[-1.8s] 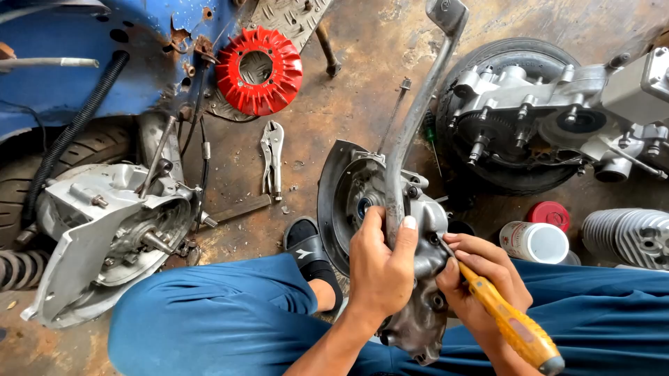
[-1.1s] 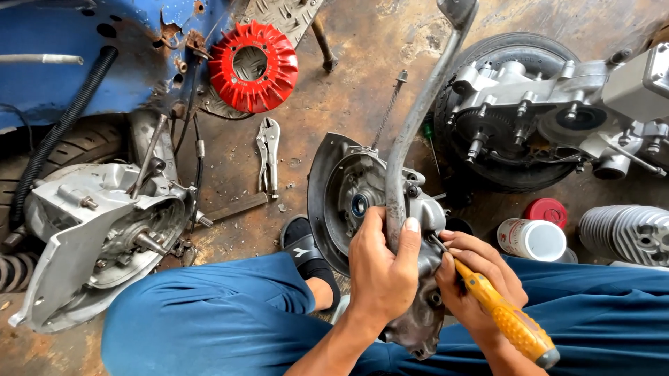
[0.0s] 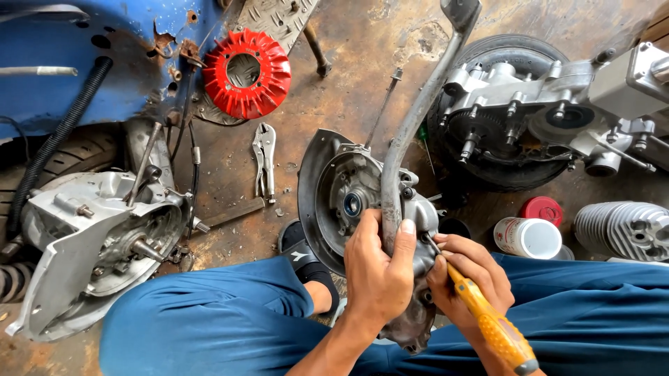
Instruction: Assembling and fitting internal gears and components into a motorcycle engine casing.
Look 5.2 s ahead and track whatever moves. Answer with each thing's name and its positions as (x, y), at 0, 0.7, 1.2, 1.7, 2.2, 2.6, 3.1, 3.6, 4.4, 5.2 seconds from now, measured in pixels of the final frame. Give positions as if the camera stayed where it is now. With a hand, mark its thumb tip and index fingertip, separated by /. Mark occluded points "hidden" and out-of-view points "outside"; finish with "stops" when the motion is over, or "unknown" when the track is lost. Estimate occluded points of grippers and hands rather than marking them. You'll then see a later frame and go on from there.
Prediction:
silver engine casing half with kickstart lever: (376, 225) (376, 222) (377, 221) (387, 225) (393, 215) (389, 220) (386, 223) (379, 222) stops
yellow-handled screwdriver: (485, 313) (489, 309) (488, 303) (527, 311) (500, 299) (491, 301) (490, 306) (480, 305) (468, 305) (468, 297)
right hand: (435, 254)/(449, 255) (437, 255)/(453, 253) (435, 251)/(445, 249) (462, 263)/(478, 260) (459, 271)/(474, 268) (433, 255)/(445, 251) (450, 256)/(464, 255) (428, 251)/(439, 251) (423, 254)/(435, 254) (426, 248)/(436, 249)

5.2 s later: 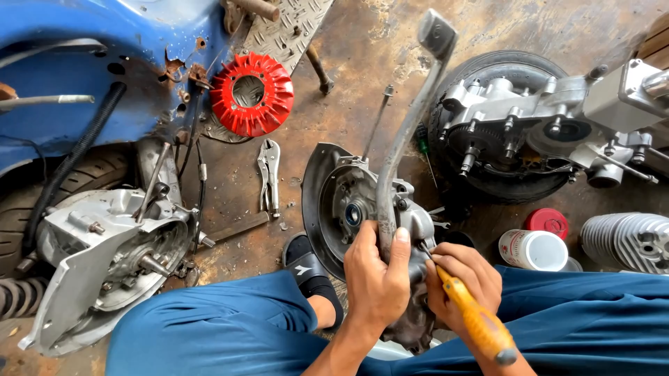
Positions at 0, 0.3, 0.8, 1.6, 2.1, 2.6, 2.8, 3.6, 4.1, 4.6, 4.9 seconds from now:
silver engine casing half with kickstart lever: (378, 232) (390, 236) (397, 228) (386, 229) (386, 228) (387, 228) (387, 227) (394, 232) (396, 225) (390, 216) (386, 221)
yellow-handled screwdriver: (470, 307) (510, 317) (501, 308) (488, 305) (494, 292) (498, 286) (500, 288) (498, 315) (496, 302) (510, 285) (496, 282)
right hand: (428, 258)/(438, 259) (475, 276)/(494, 278) (454, 271)/(472, 267) (435, 263)/(443, 258) (437, 261)/(443, 254) (440, 258)/(443, 253) (441, 258)/(446, 250) (449, 269)/(464, 263) (451, 270)/(465, 262) (450, 272)/(456, 265) (441, 270)/(449, 262)

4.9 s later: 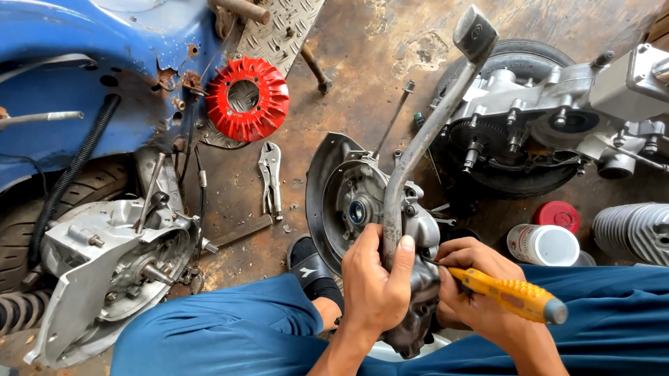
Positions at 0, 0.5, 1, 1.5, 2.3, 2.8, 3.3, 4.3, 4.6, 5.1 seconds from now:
silver engine casing half with kickstart lever: (382, 230) (382, 237) (383, 238) (385, 244) (393, 253) (389, 245) (383, 246) (418, 225) (482, 215) (500, 228)
yellow-handled screwdriver: (498, 290) (487, 307) (485, 311) (469, 313) (512, 288) (458, 256) (455, 262) (516, 301) outside (454, 366)
left hand: (407, 244)/(399, 246) (402, 239)/(396, 248) (396, 236)/(393, 243) (392, 232)/(391, 238) (384, 228)/(385, 234) (376, 224)/(381, 225) (367, 222)/(372, 232) (384, 213)/(386, 211) (394, 246)/(389, 200) (393, 247)/(388, 233)
right hand: (441, 278)/(449, 269) (435, 277)/(438, 267) (433, 272)/(435, 264) (427, 264)/(431, 262) (473, 244)/(480, 225) (429, 237)/(418, 238) (420, 254)/(413, 240) (432, 297)/(452, 230) outside/(538, 320) (416, 355)/(446, 309)

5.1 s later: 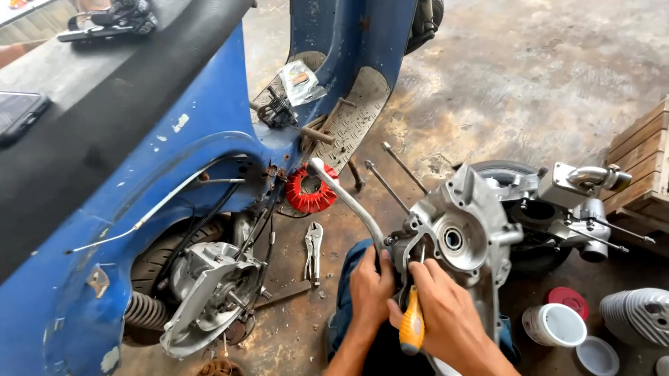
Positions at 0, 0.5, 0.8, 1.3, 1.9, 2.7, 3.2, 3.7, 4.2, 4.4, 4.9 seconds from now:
silver engine casing half with kickstart lever: (458, 256) (464, 267) (465, 266) (443, 272) stops
yellow-handled screwdriver: (414, 311) (402, 290) (415, 286) (414, 203) (349, 163) (373, 116) (606, 207) (508, 347) outside stops
kickstart shaft with toothed sector gear: (276, 112) (276, 112) (276, 112) (276, 112) (270, 109) (305, 89) (509, 159) (579, 254) (561, 275) (539, 268) (519, 261)
steel coil spring: (280, 106) (280, 106) (280, 106) (280, 106) (292, 101) (310, 95) (510, 168) (576, 260) (557, 284) (539, 279) (520, 270)
left hand: (386, 255)/(386, 252) (382, 245)/(388, 240) (390, 240)/(391, 238) (339, 170)/(339, 172) (272, 104)/(269, 111) (305, 86)/(303, 93) (491, 147)/(496, 146) (562, 237)/(568, 239) (561, 264)/(571, 260) (546, 268)/(556, 256) (536, 303)/(527, 242)
right hand: (393, 306)/(408, 276) (384, 285)/(412, 264) (395, 274)/(413, 259) (395, 192)/(393, 174) (338, 164)/(342, 155) (361, 121)/(358, 106) (558, 220)/(562, 211) (513, 358)/(514, 359) (532, 319)/(535, 271) (511, 306)/(518, 276) (498, 305)/(515, 268)

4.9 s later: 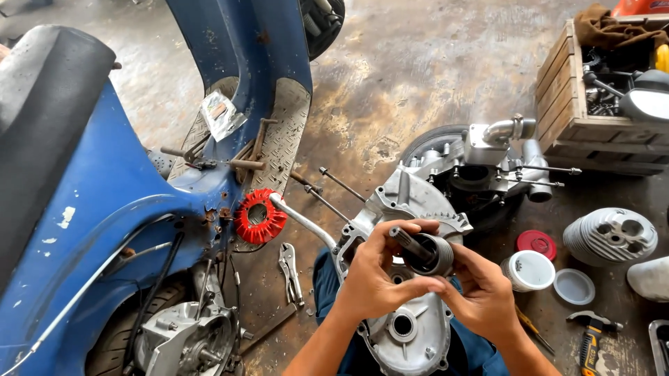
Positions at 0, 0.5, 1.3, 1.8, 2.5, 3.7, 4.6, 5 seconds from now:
kickstart shaft with toothed sector gear: (426, 247) (415, 235) (408, 245) (400, 255) (376, 268) (339, 290) (346, 248) (360, 217)
steel coil spring: (431, 255) (392, 238) (313, 256) (325, 263) (329, 274) hidden (289, 252) (282, 241)
left hand: (438, 291)/(418, 230) (394, 259)/(366, 203) (297, 259)/(308, 230) (334, 261)/(335, 242) (348, 282)/(346, 248) (361, 291)/(354, 274) (294, 263)/(293, 230) (290, 248)/(285, 226)
right hand: (434, 288)/(441, 245) (432, 273)/(440, 242) (433, 257)/(442, 237) (422, 265)/(436, 237) (407, 281)/(420, 244) (378, 316)/(371, 310) (391, 257)/(404, 231) (406, 227)/(423, 200)

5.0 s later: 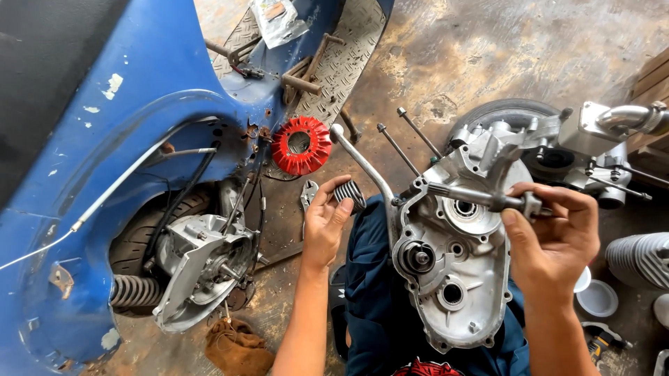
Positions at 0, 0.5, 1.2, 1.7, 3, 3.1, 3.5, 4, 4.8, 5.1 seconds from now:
silver engine casing half with kickstart lever: (460, 242) (460, 242) (460, 242) (460, 242) (460, 242) (460, 242) (460, 242) (460, 242) (450, 259) (451, 259)
kickstart shaft with toothed sector gear: (493, 198) (453, 210) (416, 212) (407, 216) (425, 213) (427, 214) (441, 216) (463, 232) (556, 247) (561, 260)
steel coil spring: (349, 195) (317, 213) (333, 228) hidden (328, 242) (328, 242) (328, 242) (328, 242) (328, 242) hidden
left hand: (351, 205)/(348, 178) (330, 213)/(316, 203) (337, 234)/(328, 222) (304, 201)/(310, 199) (408, 229)/(400, 208) (408, 225)/(405, 208) (426, 224)/(425, 210) (467, 255)/(468, 238) (419, 183)/(404, 180) (435, 194)/(425, 209)
right hand: (507, 218)/(546, 195) (469, 226)/(500, 199) (429, 226)/(452, 198) (420, 232)/(437, 204) (434, 238)/(442, 213) (437, 237)/(445, 212) (448, 235)/(458, 217) (449, 247)/(466, 247) (518, 260)/(523, 247) (523, 268)/(525, 258)

